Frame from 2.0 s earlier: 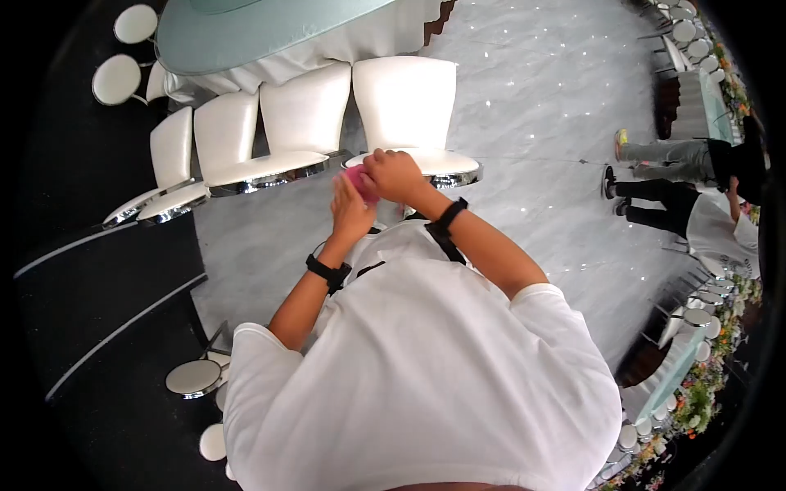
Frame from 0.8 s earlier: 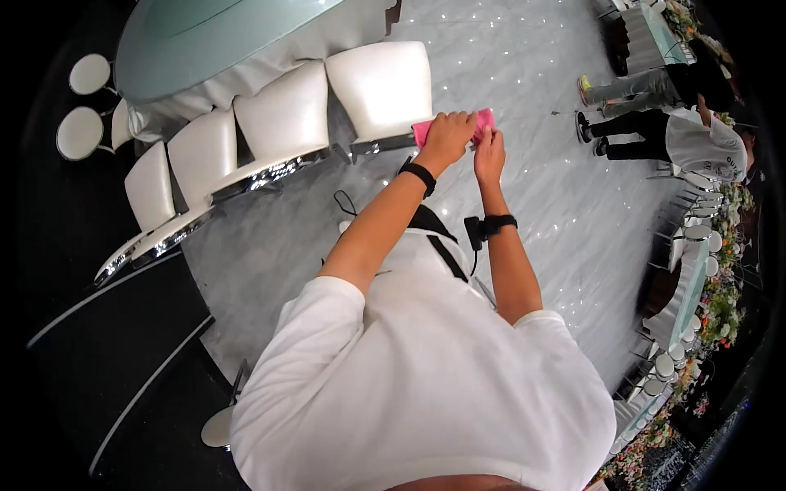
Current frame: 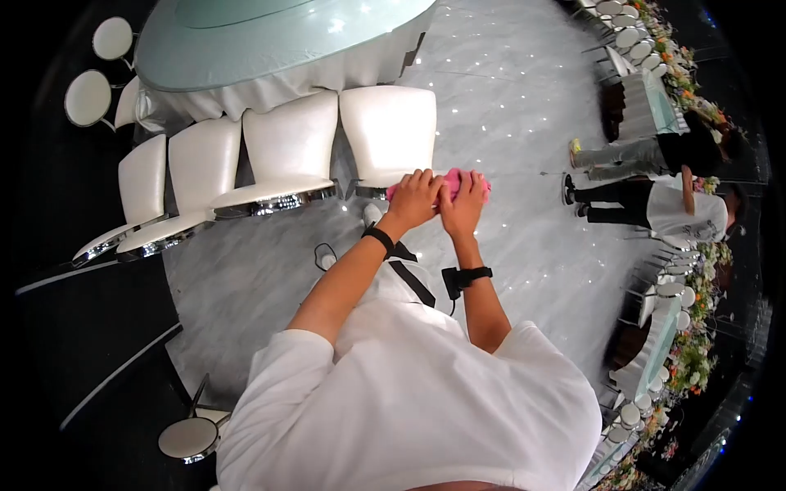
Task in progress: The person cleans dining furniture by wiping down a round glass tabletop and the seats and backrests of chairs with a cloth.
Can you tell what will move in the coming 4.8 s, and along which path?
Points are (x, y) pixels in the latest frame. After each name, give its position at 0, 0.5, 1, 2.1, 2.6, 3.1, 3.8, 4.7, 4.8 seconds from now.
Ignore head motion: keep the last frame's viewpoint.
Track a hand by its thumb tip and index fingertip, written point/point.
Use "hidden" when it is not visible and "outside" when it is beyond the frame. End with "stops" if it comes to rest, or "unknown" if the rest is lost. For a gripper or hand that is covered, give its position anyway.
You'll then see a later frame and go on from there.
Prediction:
pink cleaning cloth: (450, 185) (457, 188) (473, 183) (387, 181) (437, 180) (455, 178) (455, 234) (395, 245) (391, 243)
left hand: (441, 202)/(442, 181) (474, 193)/(475, 172) (484, 190)/(490, 174) (382, 200)/(377, 178) (434, 198)/(438, 165) (471, 194)/(468, 177) (451, 246)/(442, 226) (388, 251)/(378, 238) (393, 245)/(383, 238)
right hand: (449, 182)/(470, 170) (480, 169)/(473, 164) (478, 175)/(476, 171) (380, 176)/(390, 174) (443, 199)/(439, 168) (472, 198)/(466, 171) (467, 273)/(444, 218) (392, 257)/(389, 234) (394, 250)/(390, 234)

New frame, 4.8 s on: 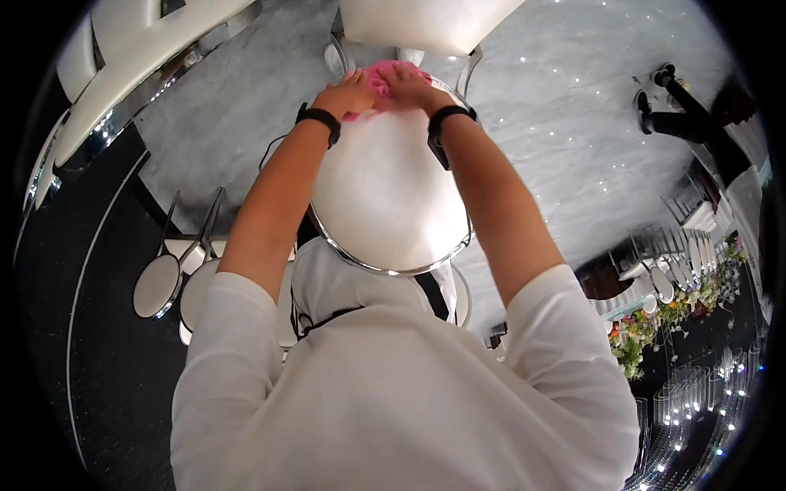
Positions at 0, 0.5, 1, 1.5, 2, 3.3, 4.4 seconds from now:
pink cleaning cloth: (382, 86) (497, 125) (450, 239) (370, 127) (366, 65) (381, 105) (463, 74)
left hand: (383, 91)/(372, 71) (489, 148)/(487, 129) (417, 247)/(427, 206) (352, 136)/(345, 102) (362, 66)/(347, 56) (359, 134)/(357, 98) (442, 74)/(440, 74)
right hand: (381, 102)/(384, 69) (491, 149)/(485, 136) (436, 241)/(439, 245) (362, 136)/(370, 126) (367, 68)/(370, 65) (379, 124)/(387, 108) (465, 71)/(469, 71)

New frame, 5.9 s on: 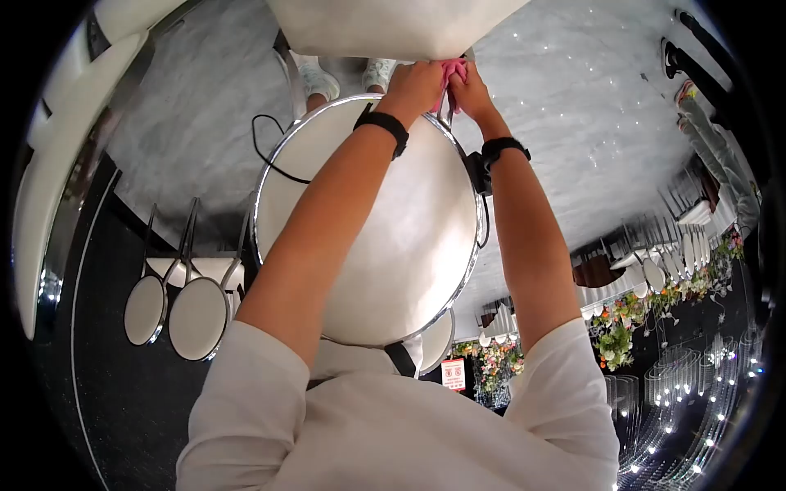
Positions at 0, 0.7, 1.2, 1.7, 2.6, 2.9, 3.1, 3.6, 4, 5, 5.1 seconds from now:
pink cleaning cloth: (451, 76) (317, 113) (287, 73) (276, 49) (279, 80) (285, 138) (308, 225) (329, 329) (315, 393) (291, 423) (232, 397)
left hand: (436, 82)/(433, 70) (320, 75)/(333, 66) (277, 87)/(283, 64) (283, 63)/(269, 39) (274, 93)/(279, 83) (276, 159)/(282, 145) (306, 249)/(311, 232) (311, 376)/(320, 327) (314, 388)/(304, 400) (270, 384)/(242, 412) (233, 372)/(203, 378)
right hand: (449, 69)/(451, 66) (297, 135)/(315, 137) (277, 79)/(293, 79) (274, 57)/(286, 54) (271, 92)/(295, 98) (281, 170)/(318, 171) (309, 250)/(349, 252) (345, 347)/(353, 304) (330, 423)/(346, 349) (293, 456)/(294, 421) (244, 431)/(227, 396)

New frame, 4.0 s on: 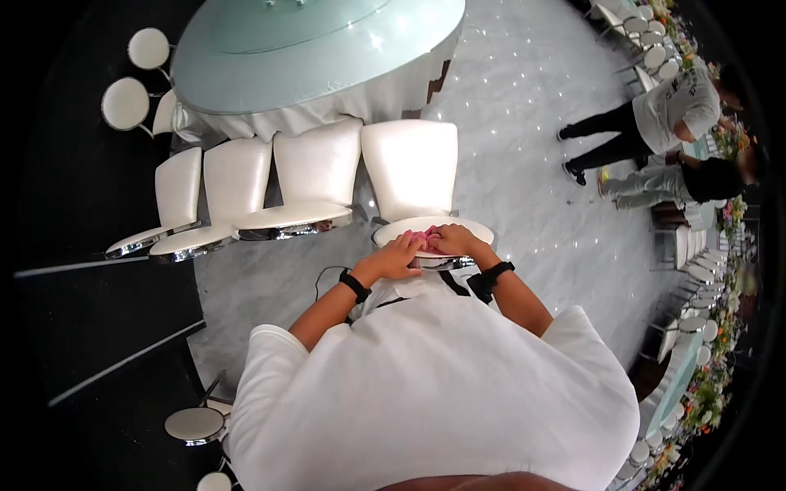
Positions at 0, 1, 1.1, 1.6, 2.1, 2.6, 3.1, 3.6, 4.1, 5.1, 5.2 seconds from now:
pink cleaning cloth: (425, 239) (419, 242) (401, 244) (390, 242) (263, 229) (226, 229) (236, 226) (229, 225) (152, 257) (150, 252) (155, 247)
left hand: (421, 268)/(422, 242) (407, 261)/(406, 240) (392, 263)/(390, 245) (252, 468)/(251, 461) (179, 484)/(186, 487) (128, 410)/(131, 410) (76, 337)/(75, 331) (52, 344)/(49, 334) (62, 311)/(59, 312) (147, 244)/(150, 240) (148, 242)/(154, 237)
right hand: (429, 236)/(431, 232) (421, 239)/(422, 232) (405, 243)/(405, 233) (385, 239)/(382, 226) (282, 251)/(273, 239) (253, 238)/(239, 226) (251, 234)/(237, 223) (237, 234)/(227, 226) (169, 266)/(157, 259) (150, 262)/(152, 254) (152, 261)/(155, 256)

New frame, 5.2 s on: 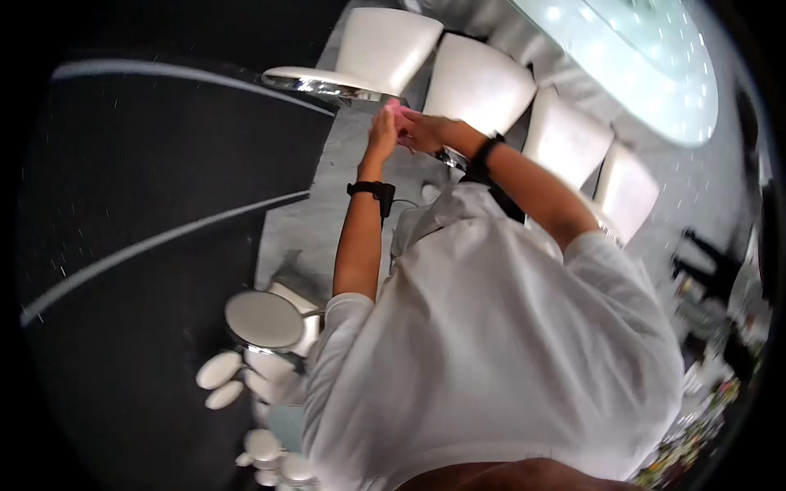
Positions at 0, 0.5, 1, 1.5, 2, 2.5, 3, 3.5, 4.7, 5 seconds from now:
pink cleaning cloth: (398, 119) (430, 121) (462, 130) (438, 122) (431, 107) (452, 115) (446, 101) (444, 130) (447, 108) (448, 107)
left hand: (388, 106)/(391, 101) (445, 123)/(429, 111) (447, 117)/(441, 112) (414, 109)/(419, 105) (401, 85)/(400, 82) (441, 118)/(440, 110) (401, 105)/(415, 97) (431, 105)/(433, 94) (430, 121)/(434, 110) (434, 124)/(439, 120)
right hand: (389, 139)/(386, 130) (464, 164)/(443, 131) (468, 126)/(483, 129) (452, 139)/(465, 125) (455, 135)/(451, 130) (466, 131)/(472, 126) (479, 114)/(481, 120) (477, 121)/(486, 115) (454, 121)/(453, 120) (450, 116)/(446, 112)

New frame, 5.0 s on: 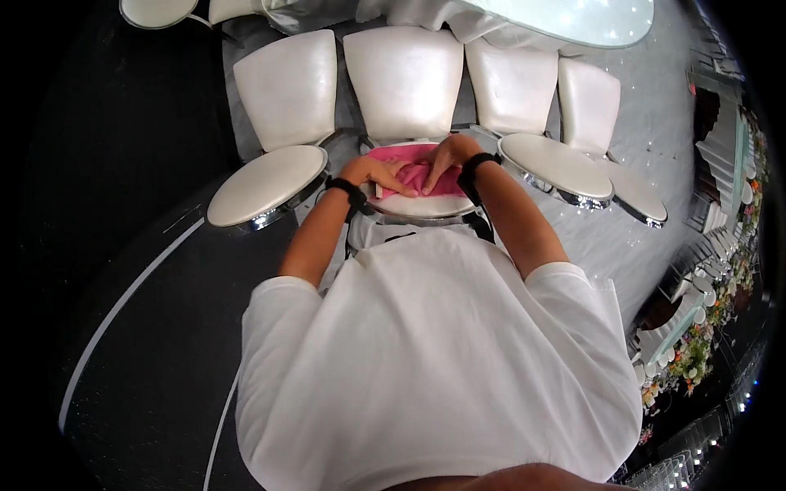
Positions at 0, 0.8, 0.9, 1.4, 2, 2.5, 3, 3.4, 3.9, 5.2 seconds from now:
pink cleaning cloth: (415, 171) (425, 149) (427, 150) (426, 152) (412, 168) (403, 180) (367, 172) (445, 180) (459, 182) (443, 189)
left hand: (412, 200)/(407, 174) (425, 165)/(403, 155) (431, 169)/(406, 158) (431, 168)/(403, 154) (421, 183)/(400, 165) (401, 205)/(390, 163) (376, 197)/(363, 162) (452, 215)/(457, 175) (453, 210)/(471, 177) (429, 226)/(444, 170)
right hand: (428, 197)/(414, 174) (433, 172)/(449, 152) (448, 177)/(462, 157) (443, 173)/(443, 151) (423, 173)/(434, 173) (429, 214)/(427, 207) (376, 212)/(367, 195) (457, 222)/(454, 184) (460, 214)/(462, 181) (461, 221)/(458, 175)

